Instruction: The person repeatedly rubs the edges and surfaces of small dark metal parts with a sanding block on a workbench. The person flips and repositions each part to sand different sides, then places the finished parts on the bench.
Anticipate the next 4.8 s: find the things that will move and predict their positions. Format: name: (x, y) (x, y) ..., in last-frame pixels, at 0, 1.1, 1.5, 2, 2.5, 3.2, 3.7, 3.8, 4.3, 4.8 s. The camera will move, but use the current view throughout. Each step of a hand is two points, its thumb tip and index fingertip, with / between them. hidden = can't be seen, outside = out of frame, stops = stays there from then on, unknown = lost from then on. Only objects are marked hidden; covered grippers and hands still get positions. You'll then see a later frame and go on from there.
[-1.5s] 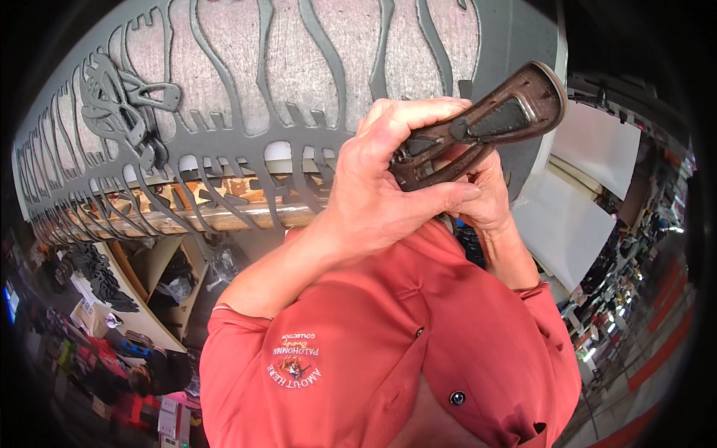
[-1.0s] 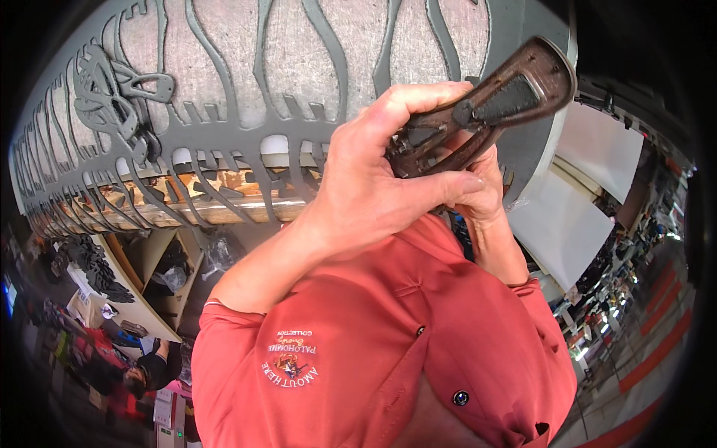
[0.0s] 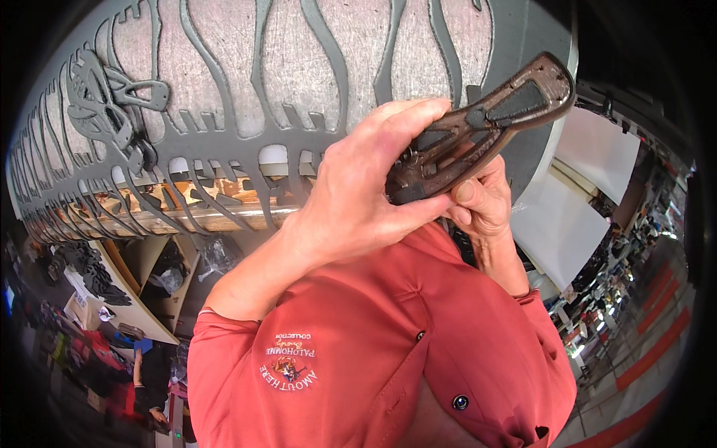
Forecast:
brown cutting die: (479, 132) (479, 141) (465, 117) (452, 101) (345, 41) stops
small dark scrap: hidden hidden hidden (394, 59) (209, 101) (184, 70) (177, 47) (171, 55) (110, 115) hidden
gray slotted cut piece: (108, 103) (108, 103) (108, 103) (108, 103) (108, 103) (124, 70) (127, 87) (131, 84) (52, 140) (79, 116)
left hand: (429, 194)/(441, 103) (463, 194)/(458, 103) (443, 156)/(448, 90) (378, 76)/(391, 65) (192, 119)/(198, 106) (108, 70)/(94, 74) (89, 91)/(79, 90) (117, 79)/(96, 80) (61, 166)/(50, 156) (92, 163)/(76, 142)
right hand: (460, 187)/(431, 147) (488, 177)/(458, 127) (500, 140)/(465, 125) (491, 109)/(458, 125) (266, 105)/(232, 69) (197, 76)/(196, 69) (182, 58)/(188, 51) (178, 64)/(188, 54) (123, 137)/(127, 117) (123, 135)/(119, 122)

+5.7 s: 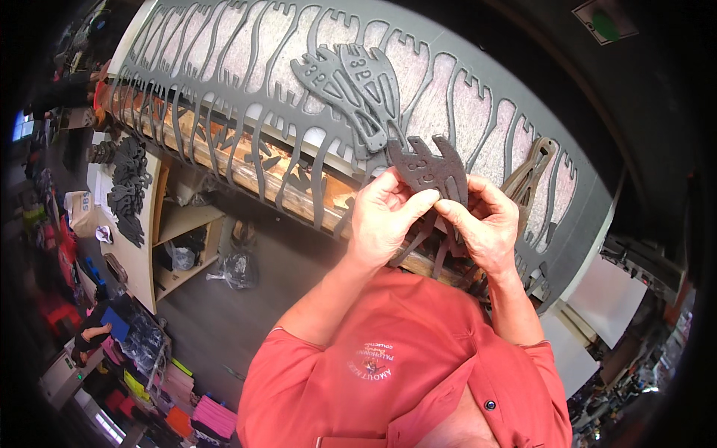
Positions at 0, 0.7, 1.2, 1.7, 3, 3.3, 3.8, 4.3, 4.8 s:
brown cutting die: (529, 179) (529, 179) (529, 179) (523, 187) (599, 250) (577, 230) (578, 223) (576, 224) (565, 243)
gray slotted cut piece: (432, 181) (428, 157) (423, 152) (317, 77) hidden hidden hidden hidden hidden
large gray sheet with cutouts: (336, 134) (336, 134) (336, 134) (336, 134) (336, 134) (336, 134) (336, 134) (336, 134) (388, 149)
sliding press table: (358, 123) (358, 123) (358, 123) (358, 123) (358, 123) (358, 123) (358, 123) (358, 123) (424, 136)
left hand: (431, 194)/(430, 167) (428, 176)/(428, 160) (432, 155)/(431, 145) (321, 76)/(267, 57) (491, 309)/(495, 304) (500, 282)/(510, 280) (504, 280)/(518, 282) (488, 283)/(498, 284) (451, 259)/(461, 259)
right hand: (440, 210)/(443, 182) (444, 195)/(442, 168) (456, 191)/(459, 169) (482, 206)/(535, 184) (587, 264)/(605, 240) (573, 242)/(568, 226) (568, 210)/(592, 196) (557, 232)/(592, 221) (547, 238)/(576, 232)

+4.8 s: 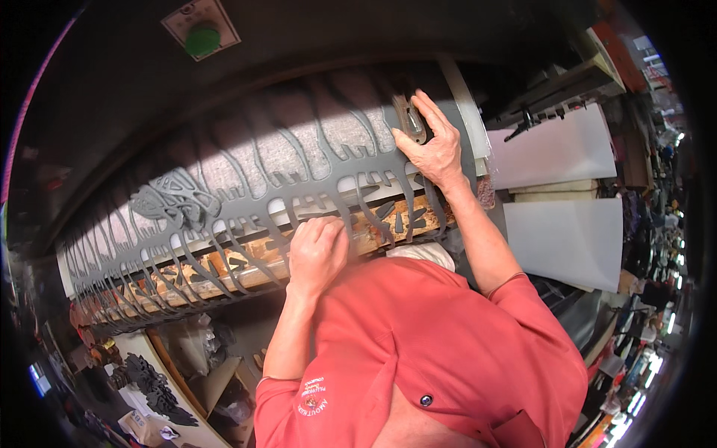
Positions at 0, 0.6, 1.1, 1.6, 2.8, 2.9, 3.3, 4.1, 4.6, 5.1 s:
brown cutting die: (409, 118) hidden hidden hidden (461, 107) (468, 113) (461, 98) (439, 82) stops
gray slotted cut piece: hidden hidden hidden hidden (397, 100) (397, 100) (397, 100) (398, 81) (471, 92) (503, 113)
large gray sheet with cutouts: (230, 207) (210, 254) (210, 254) (244, 243) (239, 209) stops
sliding press table: (230, 179) (229, 230) (262, 225) (257, 229) (242, 185) stops
left hand: (341, 231)/(342, 224) (338, 221)/(336, 217) (333, 215)/(332, 214) (344, 234)/(340, 238) (361, 125)/(362, 107) (367, 122)/(365, 104) (382, 82)/(361, 85) (379, 54)/(387, 57) (372, 57)/(386, 66) (397, 109)/(396, 115)
right hand: (397, 133)/(416, 99) (210, 121)/(212, 116) (367, 212)/(365, 206) (362, 213)/(360, 207) (454, 132)/(490, 88) (469, 139)/(510, 101) (449, 85)/(463, 54) (392, 79)/(404, 70) (466, 93)/(462, 86) (512, 109)/(506, 99)

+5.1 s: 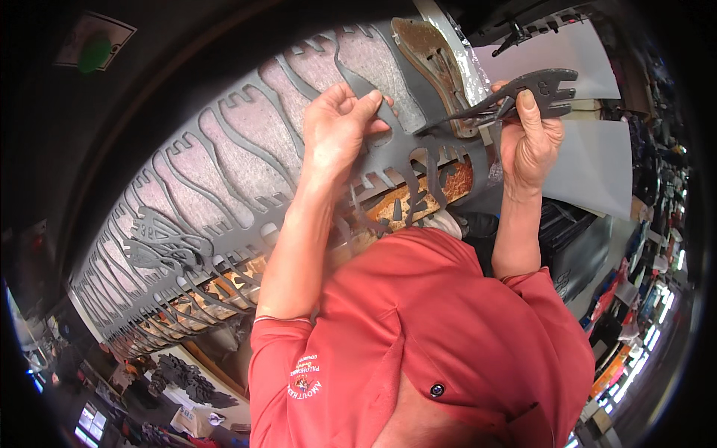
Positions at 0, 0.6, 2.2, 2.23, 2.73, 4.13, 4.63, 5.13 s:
brown cutting die: (435, 69) (435, 69) (427, 58) (428, 57) (434, 62) (414, 56) (414, 56) hidden
gray slotted cut piece: (515, 99) (312, 118) (143, 225) (143, 226) hidden hidden hidden hidden
large gray sheet with cutouts: (230, 241) (229, 241) (229, 241) (229, 241) (229, 241) (231, 219) (222, 227) (227, 303)
sliding press table: (224, 207) (224, 207) (224, 207) (224, 207) (224, 207) (224, 207) (226, 195) (233, 260)
left hand: (378, 94)/(377, 100) (381, 114)/(383, 108) (136, 222)/(113, 237) (134, 224)/(111, 242) (343, 113)/(330, 88) (384, 123)/(379, 103) (323, 238)/(318, 237) (307, 217)/(305, 221)
right hand: (526, 94)/(520, 80) (401, 81)/(392, 55) (406, 64)/(442, 24) (408, 63)/(441, 24) (454, 101)/(418, 95) (455, 94)/(458, 88) (448, 116)/(451, 105) (438, 135)/(440, 131)

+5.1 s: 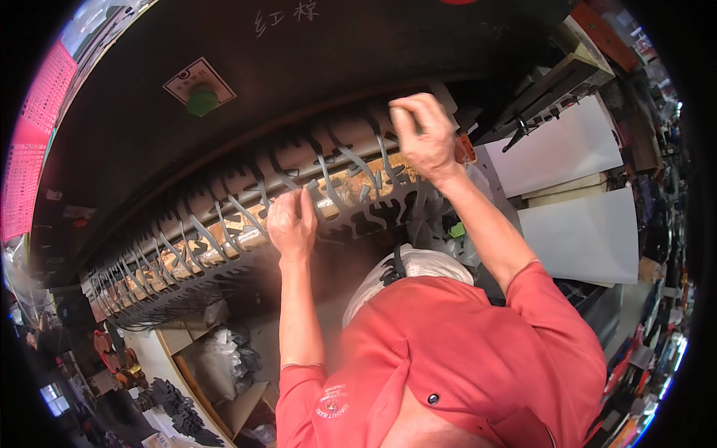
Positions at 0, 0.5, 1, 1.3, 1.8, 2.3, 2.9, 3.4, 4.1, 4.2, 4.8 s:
brown cutting die: hidden hidden hidden hidden hidden (392, 87) (393, 87) (412, 73) (412, 77) (400, 90) (366, 97)
gray slotted cut piece: hidden hidden hidden hidden hidden hidden hidden (392, 94) (362, 93) (325, 102) (299, 130)
large gray sheet with cutouts: (218, 218) (218, 231) (218, 231) (218, 231) (218, 231) (240, 170) (237, 206) stops
sliding press table: (235, 230) (232, 231) (230, 231) (239, 225) (239, 219) (247, 181) (242, 186) stops
left hand: (304, 192)/(301, 194) (302, 193)/(298, 194) (300, 192)/(297, 191) (301, 188)/(297, 190) (302, 188)/(298, 190) (305, 214)/(302, 215) (377, 130)/(372, 104) (383, 105)/(369, 86) (366, 101)/(368, 108) (322, 105)/(327, 109) (301, 136)/(310, 142)
right hand: (395, 113)/(394, 108) (263, 154)/(260, 148) (255, 161)/(255, 155) (337, 181)/(336, 179) (335, 181)/(334, 178) (399, 103)/(405, 88) (389, 107)/(393, 85) (431, 78)/(419, 67) (435, 89)/(427, 75) (416, 99)/(410, 86) (362, 124)/(360, 102)

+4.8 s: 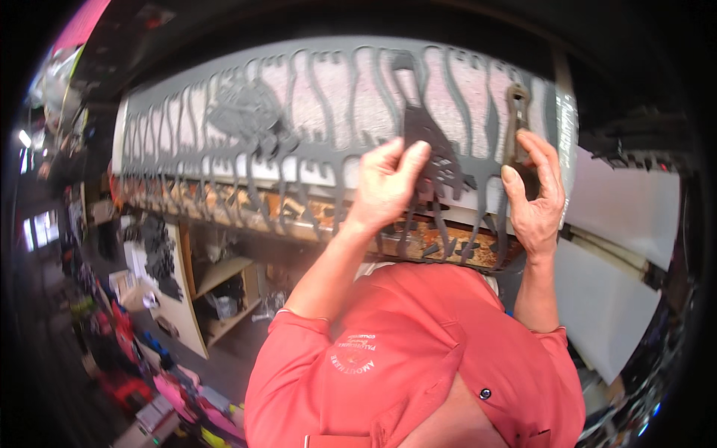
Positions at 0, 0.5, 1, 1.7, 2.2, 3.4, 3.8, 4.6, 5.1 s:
brown cutting die: (519, 140) (519, 147) (519, 147) (519, 147) (519, 147) (519, 147) (519, 147) (519, 147) (541, 132)
gray slotted cut piece: (426, 140) (257, 124) (243, 114) hidden hidden hidden hidden hidden hidden
stack of gray cut pieces: (251, 115) (251, 115) (247, 111) (258, 109) (217, 124) (160, 205) (154, 279) hidden hidden
left hand: (424, 146)/(430, 157) (249, 127)/(255, 112) (251, 129)/(221, 109) (250, 99)/(222, 100) (228, 125)/(232, 110) (168, 205)/(168, 197) (150, 277)/(149, 284) (150, 193)/(146, 184) (361, 131)/(355, 87)
right hand: (497, 172)/(510, 143) (331, 130)/(329, 119) (275, 117)/(282, 82) (267, 108)/(278, 67) (251, 137)/(244, 94) (226, 147)/(230, 138) (242, 131)/(244, 122) (213, 156)/(212, 151) (522, 148)/(564, 152)

